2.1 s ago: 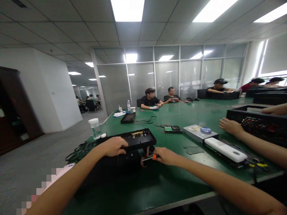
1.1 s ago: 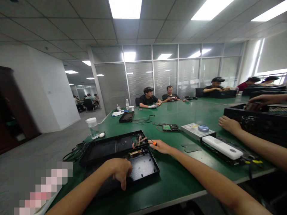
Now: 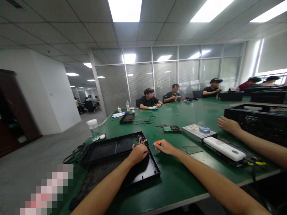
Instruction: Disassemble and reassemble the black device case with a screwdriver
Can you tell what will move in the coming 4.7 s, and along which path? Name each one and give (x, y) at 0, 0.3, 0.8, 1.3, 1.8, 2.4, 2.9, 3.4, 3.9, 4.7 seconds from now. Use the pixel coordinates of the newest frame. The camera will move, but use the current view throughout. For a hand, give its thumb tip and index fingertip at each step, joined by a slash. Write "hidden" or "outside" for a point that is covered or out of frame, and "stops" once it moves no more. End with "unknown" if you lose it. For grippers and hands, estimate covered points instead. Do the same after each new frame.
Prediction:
orange-handled screwdriver: (158, 143) (161, 139) (156, 139) (160, 141) (157, 141) (155, 144) (156, 143) (152, 142) stops
right hand: (155, 145)/(157, 151) (157, 140)/(156, 144) (159, 145)/(158, 142) (162, 133)/(162, 136) (159, 135)/(160, 138) (157, 139)/(158, 141) (157, 139)/(158, 141) (150, 139)/(152, 137) stops

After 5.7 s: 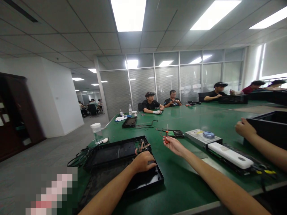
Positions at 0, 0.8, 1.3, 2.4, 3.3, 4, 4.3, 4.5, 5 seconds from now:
orange-handled screwdriver: (167, 134) (164, 191) hidden (158, 151) (158, 150) (162, 143) (162, 144) (162, 143) (165, 146)
black case panel with gold strip: (125, 179) (126, 183) hidden (128, 151) stops
black case panel with colored wires: (119, 152) (120, 151) (121, 168) (122, 181) stops
left hand: (156, 165)/(155, 163) (127, 158)/(129, 155) (130, 182)/(130, 179) (133, 160)/(132, 163) (148, 154)/(149, 157) (149, 155)/(151, 155) (149, 155)/(150, 156) (149, 157)/(151, 157) (148, 158)/(149, 157)
right hand: (166, 138)/(166, 139) (170, 190)/(167, 189) unknown

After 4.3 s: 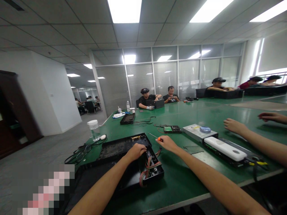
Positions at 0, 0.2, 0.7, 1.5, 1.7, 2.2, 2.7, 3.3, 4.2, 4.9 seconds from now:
orange-handled screwdriver: (159, 139) (159, 139) (162, 141) (150, 145) (146, 143) (147, 139) (149, 142) (167, 135) (167, 187) (163, 154)
black case panel with gold strip: (124, 148) (124, 148) (124, 148) (124, 148) (124, 148) (124, 148) (124, 148) (124, 148) (126, 144) (121, 172)
black case panel with colored wires: (118, 177) (118, 177) (118, 177) (118, 177) (118, 177) (118, 177) (118, 177) (118, 177) (123, 180) (118, 149)
left hand: (146, 151)/(147, 151) (145, 152)/(148, 153) (145, 153)/(146, 153) (146, 153)/(147, 153) (145, 153)/(146, 154) (145, 153)/(146, 154) (144, 153)/(146, 154) (140, 152)/(140, 152) (127, 154)/(129, 153) (123, 194)/(124, 192)
right hand: (157, 140)/(160, 144) (157, 141)/(160, 143) (162, 131)/(162, 134) (152, 139)/(154, 138) (144, 135)/(148, 135) (144, 131)/(147, 132) (149, 135)/(152, 138) (162, 136)/(164, 141) (170, 183)/(168, 180) (152, 151)/(147, 145)

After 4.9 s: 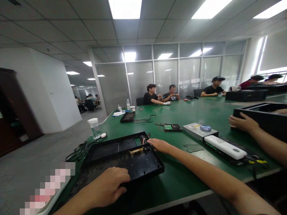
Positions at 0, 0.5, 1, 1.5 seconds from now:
orange-handled screwdriver: (164, 152) (162, 139) (159, 144) (159, 142)
left hand: (125, 192)/(126, 191) (141, 173)/(141, 167) (148, 156)/(147, 158) (148, 152)/(149, 149)
right hand: (153, 150)/(148, 144) (162, 142)/(165, 143) (159, 146)/(160, 146) (159, 145)/(161, 146)

